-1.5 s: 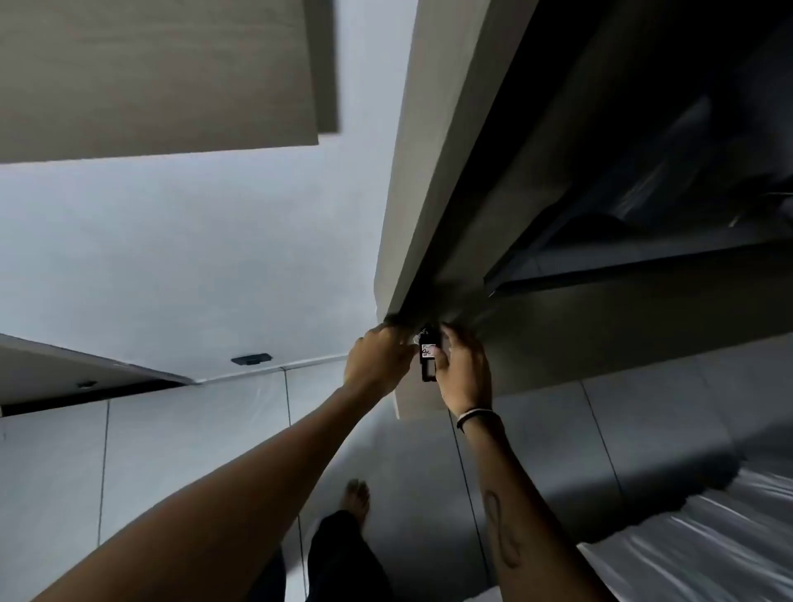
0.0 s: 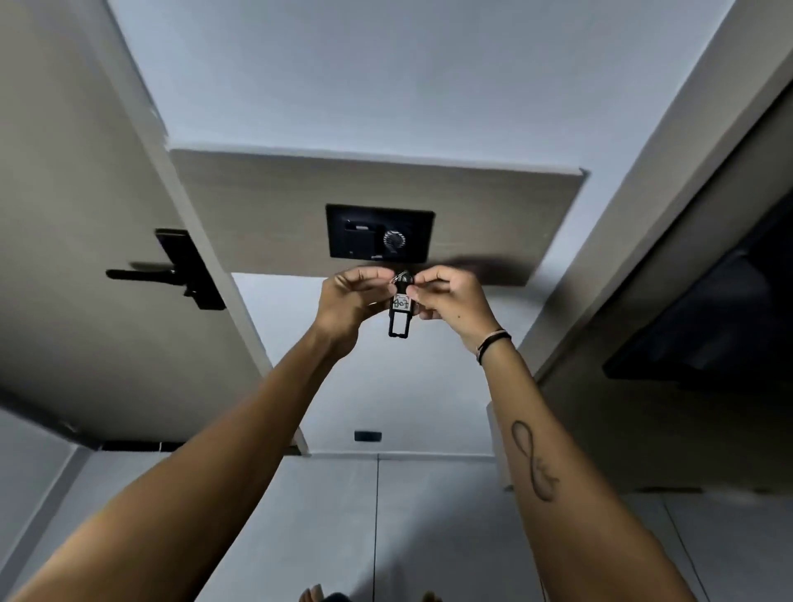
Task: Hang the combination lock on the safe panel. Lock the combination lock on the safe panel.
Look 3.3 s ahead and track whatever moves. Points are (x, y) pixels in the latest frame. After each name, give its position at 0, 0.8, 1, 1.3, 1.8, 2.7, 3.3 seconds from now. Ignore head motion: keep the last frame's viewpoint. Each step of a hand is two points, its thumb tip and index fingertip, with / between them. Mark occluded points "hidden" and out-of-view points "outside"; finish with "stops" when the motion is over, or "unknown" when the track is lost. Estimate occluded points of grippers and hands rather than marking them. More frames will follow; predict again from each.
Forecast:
black key fob with white label and key: (400, 305) (367, 38) (367, 30) (359, 73) (352, 186) (357, 211) (357, 218)
left hand: (392, 296)/(391, 282) (347, 28)/outside (349, 23)/outside (342, 63)/(340, 40) (334, 182)/(337, 167) (336, 206)/(343, 201) (332, 208)/(341, 205)
right hand: (412, 295)/(418, 290) (382, 16)/(391, 1) (386, 9)/outside (379, 61)/(383, 41) (369, 179)/(367, 167) (373, 203)/(372, 202) (372, 212)/(370, 210)

